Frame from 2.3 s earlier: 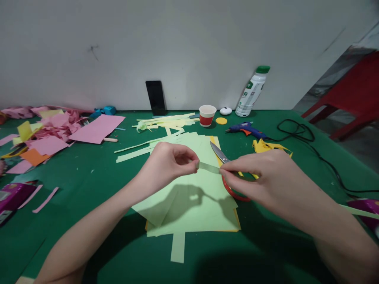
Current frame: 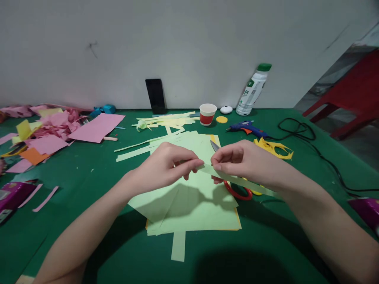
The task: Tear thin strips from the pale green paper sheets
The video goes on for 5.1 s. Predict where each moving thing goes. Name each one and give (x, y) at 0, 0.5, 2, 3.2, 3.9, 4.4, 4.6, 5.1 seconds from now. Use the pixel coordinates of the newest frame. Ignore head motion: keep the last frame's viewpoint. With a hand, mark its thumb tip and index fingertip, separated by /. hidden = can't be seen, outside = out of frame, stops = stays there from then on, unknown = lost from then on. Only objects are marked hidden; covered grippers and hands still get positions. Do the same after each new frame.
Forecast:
folded pale green paper strip: (232, 178) (227, 168) (223, 184) (236, 191) (222, 189) (234, 195) (232, 188) (203, 180)
left hand: (204, 163)/(194, 178) (182, 148)/(177, 161) (205, 177)/(199, 189) (206, 183)/(199, 194) (205, 185)/(202, 194) (198, 186)/(193, 194) (187, 181)/(185, 186) (198, 182)/(192, 192)
right hand: (216, 171)/(217, 176) (224, 166)/(224, 172) (206, 177)/(206, 182) (213, 183)/(216, 192) (208, 184)/(208, 189) (220, 188)/(226, 195) (232, 188)/(241, 191) (209, 175)/(205, 179)

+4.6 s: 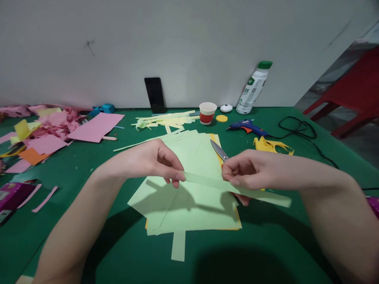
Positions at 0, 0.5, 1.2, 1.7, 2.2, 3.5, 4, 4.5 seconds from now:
folded pale green paper strip: (232, 188) (203, 180) (212, 172) (217, 162) (197, 149) (202, 166) (217, 157) (214, 159)
left hand: (185, 181)/(183, 186) (197, 182)/(191, 192) (194, 177)/(191, 189) (180, 164)/(177, 172) (175, 158)/(174, 165) (195, 164)/(199, 170) (179, 152)/(182, 156) (187, 142)/(190, 138)
right hand: (232, 188)/(241, 191) (208, 175)/(204, 179) (223, 173)/(226, 180) (244, 163)/(253, 168) (260, 138)/(261, 145) (215, 167)/(216, 179) unknown

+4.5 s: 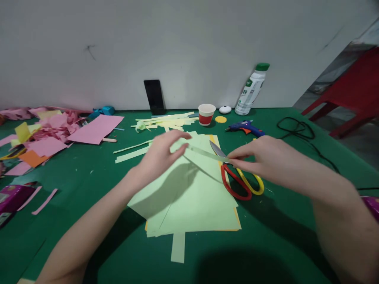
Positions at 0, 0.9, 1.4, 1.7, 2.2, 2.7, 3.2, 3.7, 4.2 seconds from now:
folded pale green paper strip: (213, 160) (207, 164) (218, 161) (205, 164) (206, 157) (223, 163) (203, 159) (211, 146) (206, 158)
left hand: (186, 144)/(189, 140) (200, 165)/(203, 167) (193, 159)/(197, 162) (195, 163)/(198, 166) (166, 138)/(168, 140) (196, 163)/(197, 170) (191, 163)/(192, 172) (180, 158)/(181, 146) (188, 162)/(195, 167)

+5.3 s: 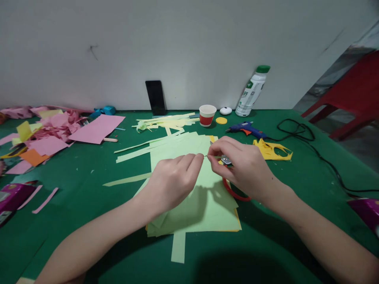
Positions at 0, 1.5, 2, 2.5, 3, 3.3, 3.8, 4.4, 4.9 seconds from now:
folded pale green paper strip: (145, 177) (212, 152) (210, 156) (204, 161) (212, 167) (220, 145) (194, 147) (196, 157) (183, 171)
left hand: (191, 162)/(197, 163) (213, 165)/(213, 167) (212, 163)/(219, 171) (211, 165)/(201, 182) (205, 176)/(210, 185) (173, 185)/(167, 189) (174, 144)/(188, 140) (204, 163)/(205, 154) (207, 166)/(209, 167)
right hand: (212, 155)/(211, 161) (210, 161)/(208, 154) (209, 159)/(208, 155) (208, 151)/(213, 160) (240, 133)/(247, 140) (269, 111)/(269, 115) (213, 142)/(209, 146) (206, 163)/(201, 164) (213, 160)/(210, 165)

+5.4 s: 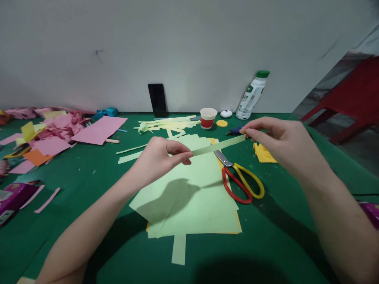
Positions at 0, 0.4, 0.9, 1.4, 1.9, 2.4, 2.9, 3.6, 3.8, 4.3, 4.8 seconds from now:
folded pale green paper strip: (197, 152) (204, 168) (203, 165) (206, 163) (214, 170) (262, 159) (238, 166) (269, 171) (276, 168) (266, 151) (280, 168)
left hand: (193, 153)/(193, 162) (207, 171)/(206, 182) (199, 165)/(198, 175) (194, 163)/(193, 174) (199, 169)/(199, 179) (183, 158)/(184, 165) (200, 157)/(201, 158) (202, 170)/(208, 176) (199, 165)/(202, 172) (178, 147)/(178, 152) (212, 169)/(214, 174)
right hand: (245, 130)/(241, 132) (208, 170)/(204, 178) (243, 145)/(238, 149) (234, 157)/(234, 164) (221, 167)/(218, 177) (239, 157)/(244, 166) (224, 166)/(222, 174) (212, 170)/(209, 177) (217, 165)/(214, 174) (247, 149)/(244, 154) (216, 168)/(213, 176)

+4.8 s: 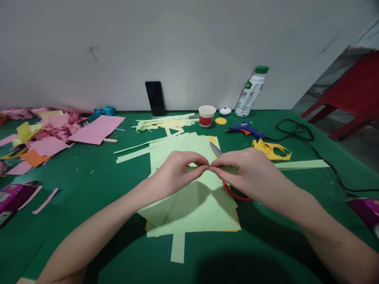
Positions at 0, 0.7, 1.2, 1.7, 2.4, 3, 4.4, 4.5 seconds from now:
folded pale green paper strip: (278, 166) (242, 158) (242, 157) (221, 163) (203, 156) (201, 167) (188, 160) (183, 156)
left hand: (209, 168)/(212, 172) (188, 153)/(190, 158) (191, 145)/(194, 147) (203, 168)/(200, 178) (177, 157)/(175, 166) (197, 165)/(198, 173) (179, 157)/(178, 163) (171, 154)/(170, 159)
right hand: (214, 167)/(210, 174) (224, 157)/(220, 163) (222, 158)/(217, 164) (211, 166)/(208, 171) (229, 157)/(236, 163) (213, 168)/(217, 173) (215, 166)/(230, 184) (219, 161)/(243, 179)

